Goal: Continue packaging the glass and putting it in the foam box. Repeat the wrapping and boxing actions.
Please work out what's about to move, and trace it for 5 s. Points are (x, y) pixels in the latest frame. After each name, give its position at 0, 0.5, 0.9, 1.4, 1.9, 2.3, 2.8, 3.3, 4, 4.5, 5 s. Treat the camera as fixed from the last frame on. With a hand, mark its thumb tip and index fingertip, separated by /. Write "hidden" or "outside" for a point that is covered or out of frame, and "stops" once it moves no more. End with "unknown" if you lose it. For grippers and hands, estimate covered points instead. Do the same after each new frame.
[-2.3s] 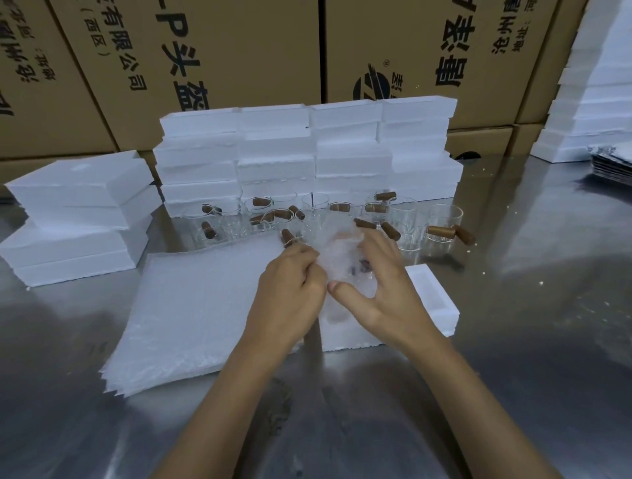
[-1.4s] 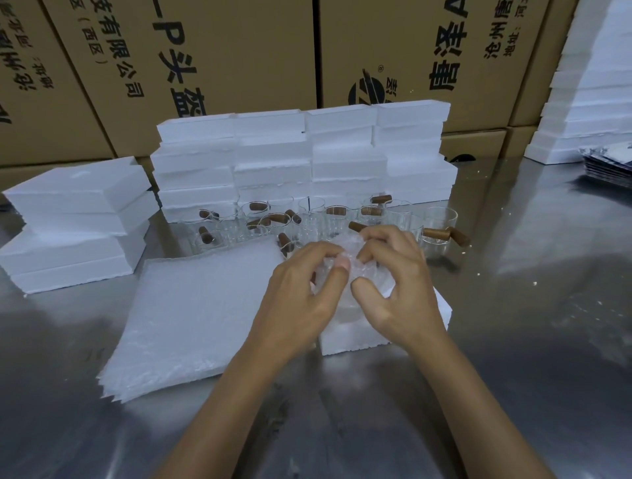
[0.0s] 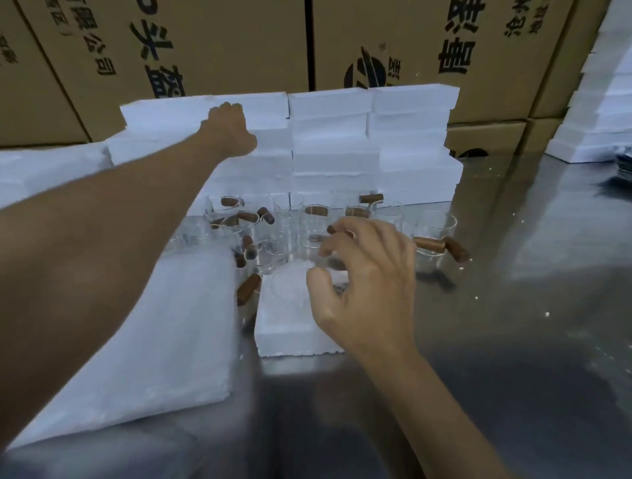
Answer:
white foam tray: (311, 321) (311, 321) (311, 321) (311, 321) (311, 321) (330, 340) (354, 312) (312, 273) outside outside outside
white foam lid: (252, 140) (302, 96) (329, 128) (337, 280) (319, 294) (325, 295) (358, 267) (333, 220) outside outside outside
left hand: (245, 139)/(234, 112) (297, 128)/(284, 116) (324, 177)/(333, 163) (247, 249)/(252, 214) (279, 269)/(283, 245) (281, 276)/(284, 252) (310, 252)/(264, 190) (343, 242)/(287, 226) outside unknown
right hand: (322, 267)/(320, 258) (346, 246)/(343, 237) (377, 202)/(426, 169) (390, 256)/(414, 218) (368, 270)/(383, 241) (371, 273)/(394, 235) (409, 268)/(408, 243) (389, 261)/(389, 239) (401, 262)/(383, 253) (395, 261)/(371, 260) (392, 260)/(368, 265)

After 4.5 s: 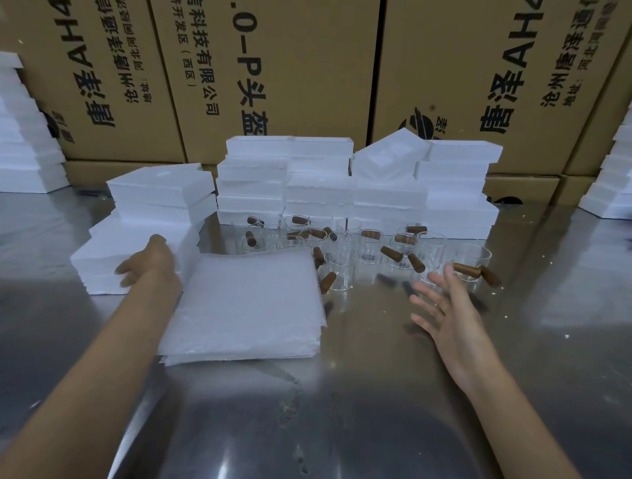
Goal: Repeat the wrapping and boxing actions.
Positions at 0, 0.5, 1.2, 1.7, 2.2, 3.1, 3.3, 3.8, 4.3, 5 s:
white foam tray: (126, 278) (126, 275) (137, 273) stops
white foam tray: (319, 184) (319, 184) (319, 184) (323, 184) (325, 139) (413, 319) (399, 324) stops
glass cup with wooden handle: (339, 272) (339, 272) (339, 272) (339, 272) (339, 272) (339, 272) (339, 272) (339, 258) (359, 242) (313, 252)
bubble wrap bag: (247, 303) (247, 303) (247, 303) (247, 303) (247, 303) (247, 303) (247, 303) (254, 304) (278, 292) (274, 285)
right hand: (447, 271)/(423, 273) (444, 271)/(421, 276) (386, 286)/(384, 301) (390, 271)/(387, 290) (391, 275)/(386, 289) (464, 306)/(461, 314) (453, 307)/(467, 302) (326, 261)/(340, 282) (364, 240)/(365, 271) (319, 256)/(316, 268)

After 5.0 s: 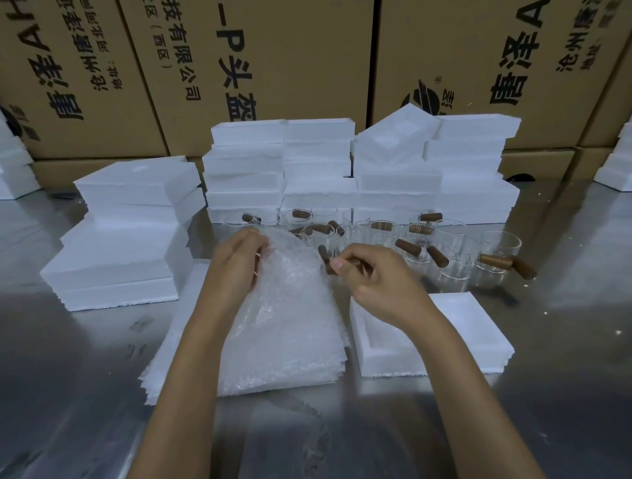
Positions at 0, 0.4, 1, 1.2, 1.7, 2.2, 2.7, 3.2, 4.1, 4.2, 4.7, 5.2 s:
glass cup with wooden handle: (321, 252) (319, 246) (321, 242) (323, 243) (327, 241) (310, 253) (296, 263) (297, 261) (303, 255) (295, 257) (291, 277) (290, 285)
bubble wrap bag: (281, 296) (288, 285) (290, 257) (302, 256) (310, 245) (316, 253) (314, 268) (316, 251) (300, 241) (294, 239) (291, 264) (290, 280)
left hand: (262, 237)/(264, 254) (317, 243)/(322, 253) (309, 230)/(319, 230) (291, 221)/(296, 216) (280, 218)/(264, 182) (299, 215)/(267, 205) (307, 234)/(294, 218) (296, 227)/(302, 217) (296, 227)/(291, 220) (278, 219)/(274, 212) (277, 260)/(282, 259) (284, 263)/(293, 277)
right hand: (332, 260)/(330, 275) (343, 238)/(338, 267) (339, 247)/(336, 251) (350, 245)/(348, 254) (357, 244)/(354, 260) (321, 250)/(312, 258) (326, 274)/(328, 283) (389, 215)/(401, 191) (332, 231)/(333, 225) (334, 230)/(337, 221) (332, 264)/(313, 261) (290, 285)/(301, 311)

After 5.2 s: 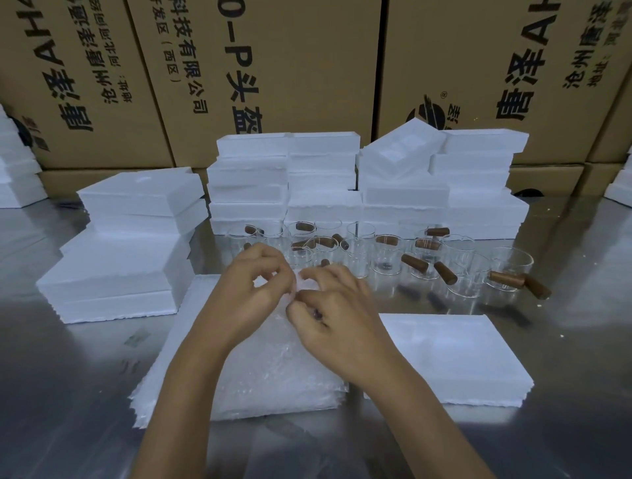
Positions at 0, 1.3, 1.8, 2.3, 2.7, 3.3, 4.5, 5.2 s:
white foam tray: (449, 359) (449, 359) (449, 359) (449, 359) (449, 359) (449, 359) (449, 359) (437, 363)
white foam lid: (405, 192) (405, 192) (405, 192) (405, 192) (403, 191) (417, 189) (428, 310) (428, 307)
glass cup with wooden handle: (291, 301) (360, 251) (404, 328) (392, 316) (392, 316) (392, 316) hidden hidden
bubble wrap bag: (291, 296) (360, 248) (402, 325) (390, 313) (390, 313) (390, 313) hidden hidden
left hand: (286, 278)/(295, 293) (361, 281)/(340, 245) (397, 347)/(393, 289) (400, 213)/(400, 201) (375, 198)/(377, 185) (373, 181)/(378, 182) (371, 345)/(384, 331) (380, 352)/(390, 282)
right hand: (291, 302)/(302, 330) (408, 248)/(407, 229) (435, 331)/(437, 325) (478, 282)/(468, 287) (479, 286)/(471, 293) (485, 286)/(475, 296) (491, 312)/(467, 273) (491, 309)/(479, 276)

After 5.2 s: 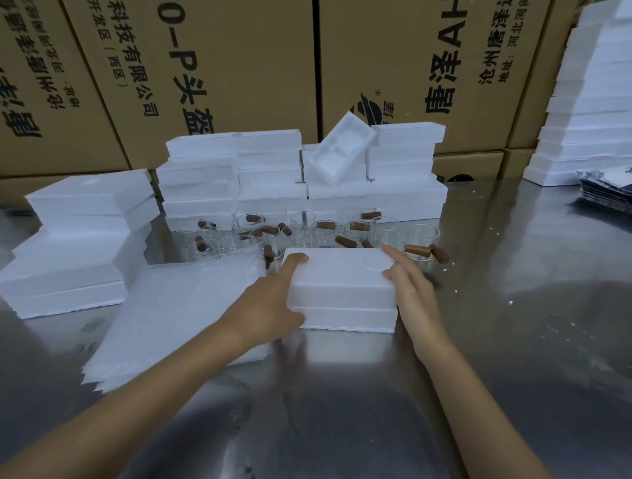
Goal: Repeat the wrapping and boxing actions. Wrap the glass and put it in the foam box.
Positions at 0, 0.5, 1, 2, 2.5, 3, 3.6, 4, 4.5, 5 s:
white foam tray: (344, 316) (351, 308) (292, 265) (97, 249) (85, 247) stops
white foam lid: (341, 275) (355, 272) (289, 225) (77, 208) stops
white foam tray: (342, 147) (342, 147) (342, 147) (342, 147) (342, 147) (341, 148) (347, 224) (371, 312) (349, 311) (349, 311)
glass cup with wooden handle: (423, 241) (423, 241) (423, 241) (423, 241) (423, 241) (423, 241) (423, 241) (423, 241) (421, 242) (387, 186)
bubble wrap bag: (173, 311) (173, 311) (173, 311) (173, 311) (173, 311) (173, 311) (173, 311) (173, 311) (199, 315) (200, 316)
left hand: (303, 314)/(310, 257) (307, 301)/(316, 246) (241, 261)/(231, 202) (45, 256)/(16, 194) (293, 191)/(288, 158) (337, 183)/(312, 155) (318, 250)/(318, 202) (330, 340)/(344, 277) (262, 272)/(237, 280) (236, 269)/(240, 279)
right hand: (388, 271)/(379, 246) (366, 310)/(400, 257) (309, 265)/(334, 207) (106, 240)/(128, 218) (335, 250)/(331, 244) (343, 253)/(340, 241) (399, 258)/(401, 245) (449, 274)/(459, 269) (433, 250)/(435, 260) (393, 196)/(391, 215)

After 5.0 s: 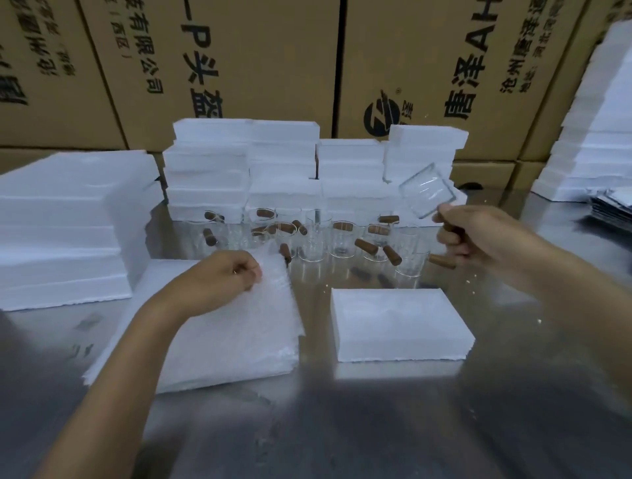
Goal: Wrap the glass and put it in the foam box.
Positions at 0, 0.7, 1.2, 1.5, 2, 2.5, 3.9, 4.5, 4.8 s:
glass cup with wooden handle: (427, 192) (260, 262) (272, 254) (282, 252) (294, 273) (283, 254) (373, 363) (364, 366) (368, 366)
bubble wrap bag: (217, 321) (244, 302) (279, 248) (297, 252) (329, 264) (311, 234) (376, 346) (360, 356) (365, 357)
left hand: (257, 270)/(262, 282) (241, 236)/(243, 252) (213, 200)/(215, 185) (246, 202)/(285, 211) (281, 219)/(304, 225) (260, 211)/(282, 206) (364, 358)/(383, 341) (362, 349)/(361, 356) (361, 349)/(352, 369)
right hand: (435, 203)/(432, 223) (258, 265)/(266, 280) (293, 274)/(274, 276) (310, 261)/(286, 261) (283, 254)/(275, 246) (357, 296)/(362, 238) (407, 340)/(407, 309) (374, 385)/(379, 354) (380, 389)/(383, 365)

